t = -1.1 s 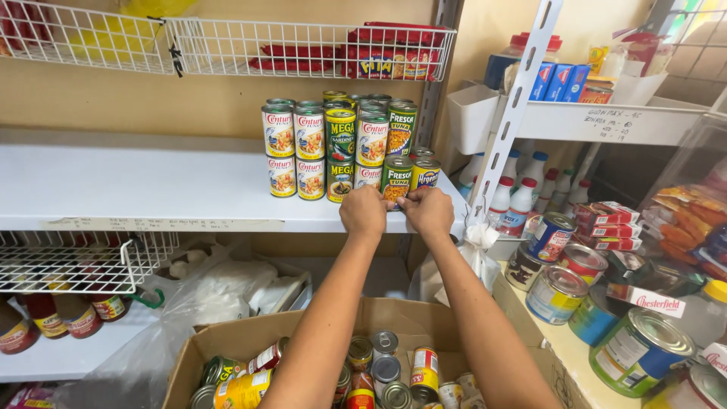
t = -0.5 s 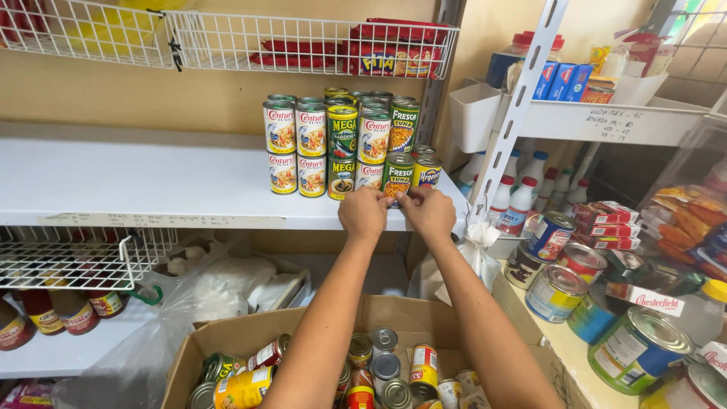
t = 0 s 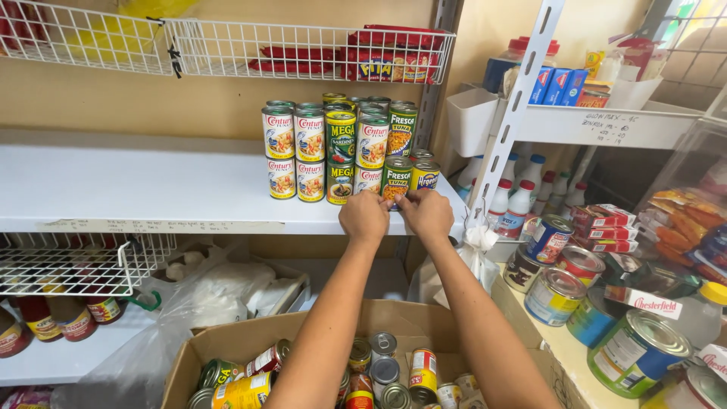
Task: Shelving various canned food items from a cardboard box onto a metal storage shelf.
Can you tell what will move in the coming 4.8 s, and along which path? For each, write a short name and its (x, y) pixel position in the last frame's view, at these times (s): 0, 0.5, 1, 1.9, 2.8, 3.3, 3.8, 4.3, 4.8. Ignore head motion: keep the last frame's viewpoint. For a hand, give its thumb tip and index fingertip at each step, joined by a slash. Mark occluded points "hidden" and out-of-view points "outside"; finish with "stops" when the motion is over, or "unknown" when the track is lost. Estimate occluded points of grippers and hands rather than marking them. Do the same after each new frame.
white Century tuna can: hidden hidden hidden hidden (374, 285) (369, 278) (377, 205) (377, 192) (376, 186)
left hand: (391, 201)/(381, 204) (379, 213)/(374, 200) (344, 331)/(344, 322) (351, 341)/(347, 333) (368, 313)/(355, 288) (364, 302)/(349, 263) (371, 226)/(362, 197) (374, 210)/(367, 188) (373, 206)/(361, 189)
right hand: (396, 198)/(408, 198) (403, 213)/(410, 193) (377, 335)/(375, 315) (367, 348)/(358, 313) (387, 296)/(390, 283) (372, 296)/(373, 274) (377, 224)/(380, 200) (379, 209)/(382, 185) (377, 205)/(383, 189)

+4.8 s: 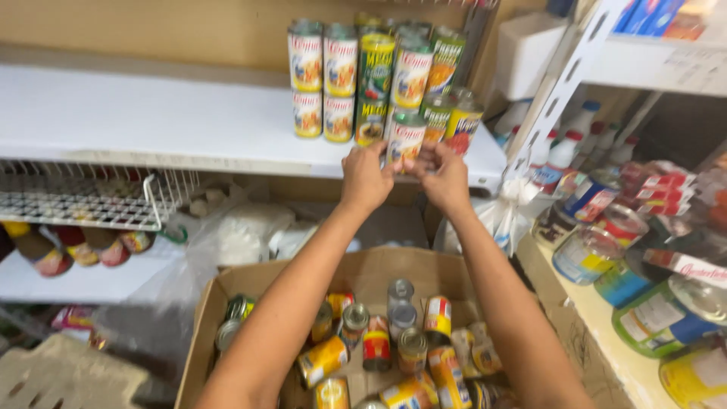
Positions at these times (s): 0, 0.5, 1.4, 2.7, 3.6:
white Century tuna can: (406, 141) (403, 139) (399, 130) (397, 124) (394, 122)
left hand: (401, 165)/(388, 144) (402, 161)/(389, 148) (394, 153)/(383, 143) (389, 138)/(382, 144) (392, 139)/(375, 143)
right hand: (406, 164)/(414, 144) (405, 159)/(411, 147) (402, 149)/(415, 149) (398, 145)/(411, 131) (394, 154)/(413, 130)

